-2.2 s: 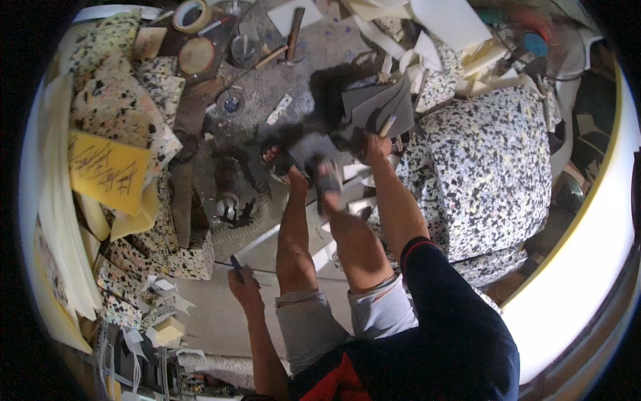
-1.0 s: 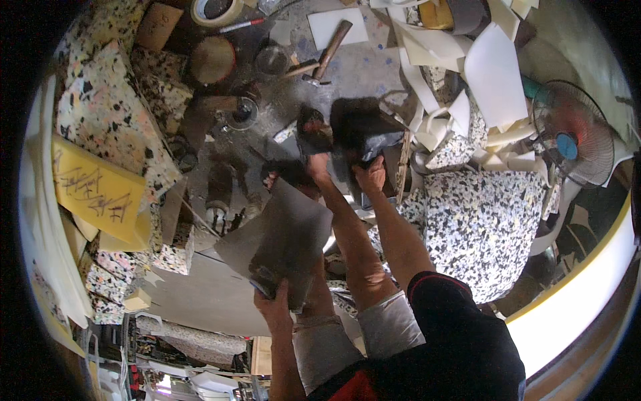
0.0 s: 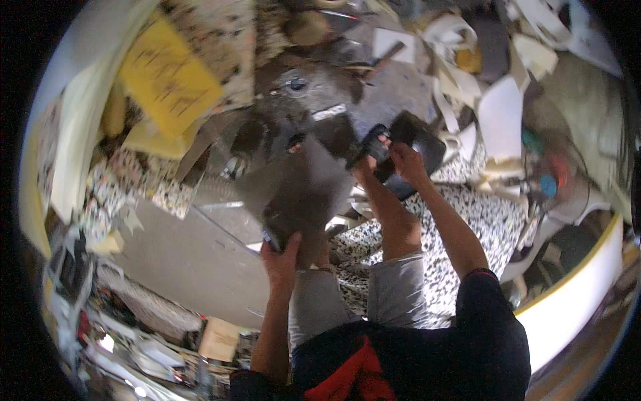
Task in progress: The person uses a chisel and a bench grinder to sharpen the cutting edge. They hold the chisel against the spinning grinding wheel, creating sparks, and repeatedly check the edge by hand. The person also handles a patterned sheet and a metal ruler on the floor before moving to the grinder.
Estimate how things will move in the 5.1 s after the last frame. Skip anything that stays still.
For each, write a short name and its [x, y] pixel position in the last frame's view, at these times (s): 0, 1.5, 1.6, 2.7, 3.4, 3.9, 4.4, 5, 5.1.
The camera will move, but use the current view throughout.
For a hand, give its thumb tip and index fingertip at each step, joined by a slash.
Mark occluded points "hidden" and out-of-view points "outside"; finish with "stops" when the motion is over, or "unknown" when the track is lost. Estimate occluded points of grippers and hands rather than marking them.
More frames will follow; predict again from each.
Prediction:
long knife with wooden handle: hidden [386, 25] [396, 18] [432, 35] [333, 76] [345, 83] [360, 79] [453, 68] [452, 68]
dark gray sheet: [295, 190] [289, 140] [304, 131] [521, 94] stops
blue pen: [270, 240] [294, 182] [309, 182] hidden [381, 113] stops
low black stool: [413, 150] [397, 141] [397, 141] [397, 141] [397, 141] [397, 141] [397, 141] hidden hidden
left hand: [296, 235]/[283, 227] [298, 167]/[288, 164] [306, 162]/[297, 158] [418, 67]/[414, 59] [367, 85]/[365, 83] [376, 95]/[375, 97] [380, 85]/[376, 85] [449, 60]/[453, 59] [425, 52]/[430, 47]
right hand: [392, 153]/[392, 148] [419, 76]/[415, 56] [426, 79]/[423, 55] [457, 70]/[456, 55] [458, 27]/[459, 24] [436, 7]/[439, 4] [439, 14]/[436, 8] [479, 101]/[474, 86] [474, 105]/[469, 91]

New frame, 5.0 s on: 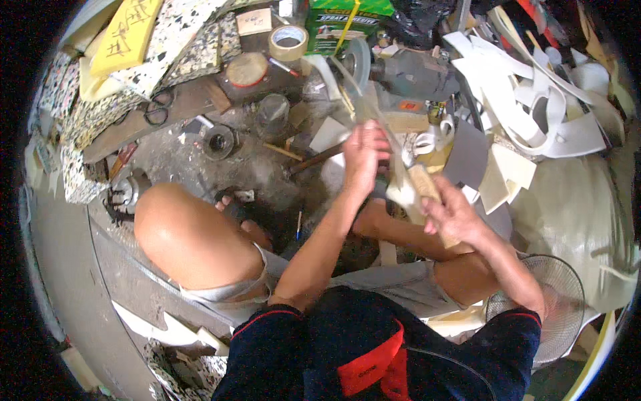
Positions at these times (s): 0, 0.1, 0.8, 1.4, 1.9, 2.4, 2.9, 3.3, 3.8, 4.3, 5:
long knife with wooden handle: [397, 152] [396, 156] [362, 114] [362, 106] [363, 105] [376, 133] [389, 158] [399, 181] [361, 112] [360, 101] [380, 141]
left hand: [390, 130]/[398, 137] [360, 119]/[372, 123] [345, 91]/[341, 84] [346, 85]/[341, 81] [347, 84]/[344, 79] [348, 91]/[347, 83] [360, 100]/[356, 91] [371, 127]/[363, 113] [347, 91]/[345, 83] [347, 85]/[346, 78] [353, 91]/[351, 85]
right hand: [428, 197]/[423, 178] [419, 205]/[415, 187] [372, 141]/[370, 135] [368, 123]/[366, 120] [370, 124]/[366, 119] [390, 163]/[389, 148] [402, 196]/[400, 176] [415, 229]/[415, 207] [367, 129]/[364, 128] [363, 115]/[361, 116] [389, 171]/[384, 160]

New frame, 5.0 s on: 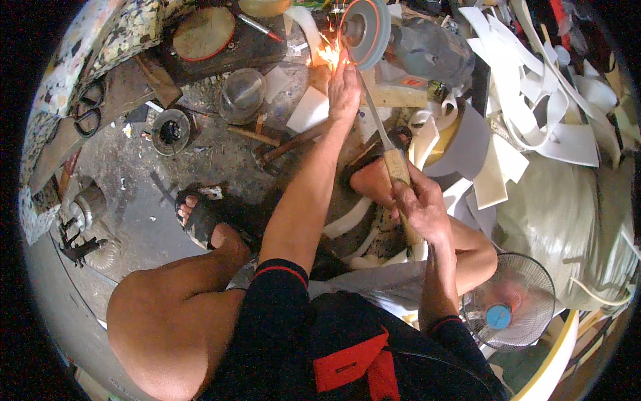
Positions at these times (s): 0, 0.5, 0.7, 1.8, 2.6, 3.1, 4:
long knife with wooden handle: [383, 135] [399, 174] [402, 188] [363, 85] [389, 151] [440, 191] [345, 186]
left hand: [349, 63]/[343, 52] [368, 97]/[358, 74] [367, 112]/[357, 91] [345, 55]/[340, 44] [355, 72]/[344, 55] [386, 120]/[381, 98] [345, 242]/[331, 244]
right hand: [398, 183]/[390, 165] [411, 226]/[412, 197] [416, 240]/[416, 213] [373, 117]/[367, 115] [401, 203]/[402, 173] [446, 245]/[443, 224] [380, 169]/[371, 137]

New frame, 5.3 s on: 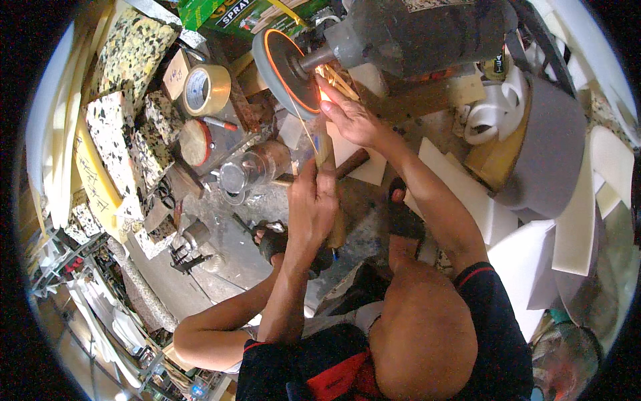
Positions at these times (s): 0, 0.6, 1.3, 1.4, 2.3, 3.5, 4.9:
long knife with wooden handle: [322, 135] [332, 186] [328, 245] [328, 250] [322, 119] [326, 212] [326, 122]
left hand: [325, 165]/[326, 165] [332, 233]/[333, 227] [333, 306]/[329, 284] [333, 309]/[329, 287] [328, 151]/[328, 151] [332, 263]/[328, 239] [332, 150]/[331, 154]
right hand: [323, 103]/[319, 78] [325, 121]/[323, 86] [328, 182]/[324, 137] [333, 188]/[330, 141] [319, 86]/[315, 67] [321, 115]/[319, 79] [323, 84]/[321, 62]

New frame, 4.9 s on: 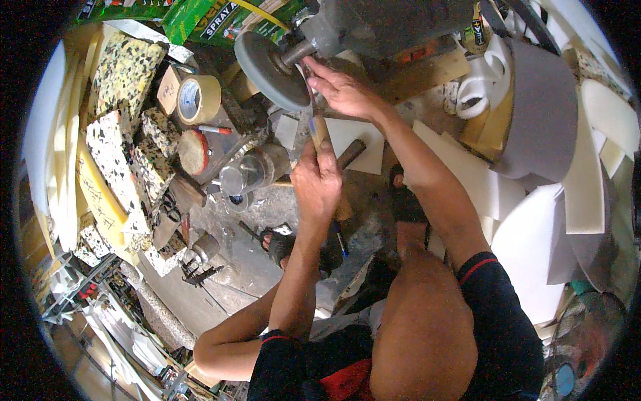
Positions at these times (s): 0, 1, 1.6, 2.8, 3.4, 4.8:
long knife with wooden handle: [316, 115] [321, 149] [332, 208] [320, 125] [312, 110] [336, 216]
left hand: [324, 141]/[324, 146] [330, 182]/[330, 178] [342, 257]/[338, 236] [330, 154]/[329, 157] [318, 131]/[316, 129] [346, 262]/[341, 240]
right hand: [308, 79]/[304, 60] [308, 96]/[303, 69] [312, 108]/[305, 78] [309, 85]/[304, 65] [300, 79]/[299, 62] [312, 113]/[304, 85]

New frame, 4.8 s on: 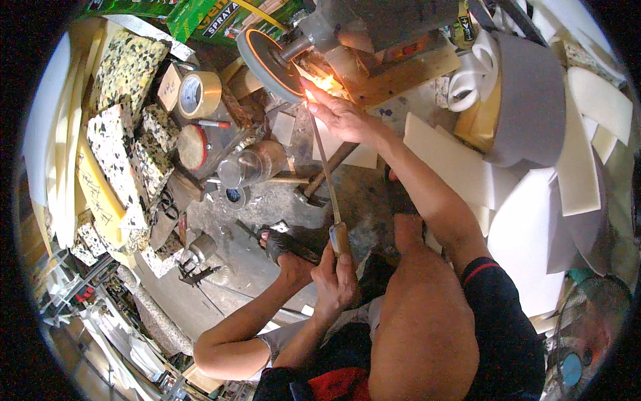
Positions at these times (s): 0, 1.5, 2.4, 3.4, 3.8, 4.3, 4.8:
long knife with wooden handle: [334, 206] [332, 132] [323, 98] [373, 172] [391, 206] [345, 144] [320, 102]
left hand: [344, 252]/[338, 231] [299, 103]/[302, 89] [306, 79]/[306, 66] [308, 88]/[309, 73] [323, 112]/[317, 89] [301, 95]/[299, 80] [299, 79]/[302, 65]
right hand: [309, 107]/[301, 81] [353, 188]/[364, 181] [331, 145]/[342, 142] [397, 254]/[402, 223] [420, 294]/[432, 261] [374, 211]/[379, 191] [334, 152]/[344, 148]

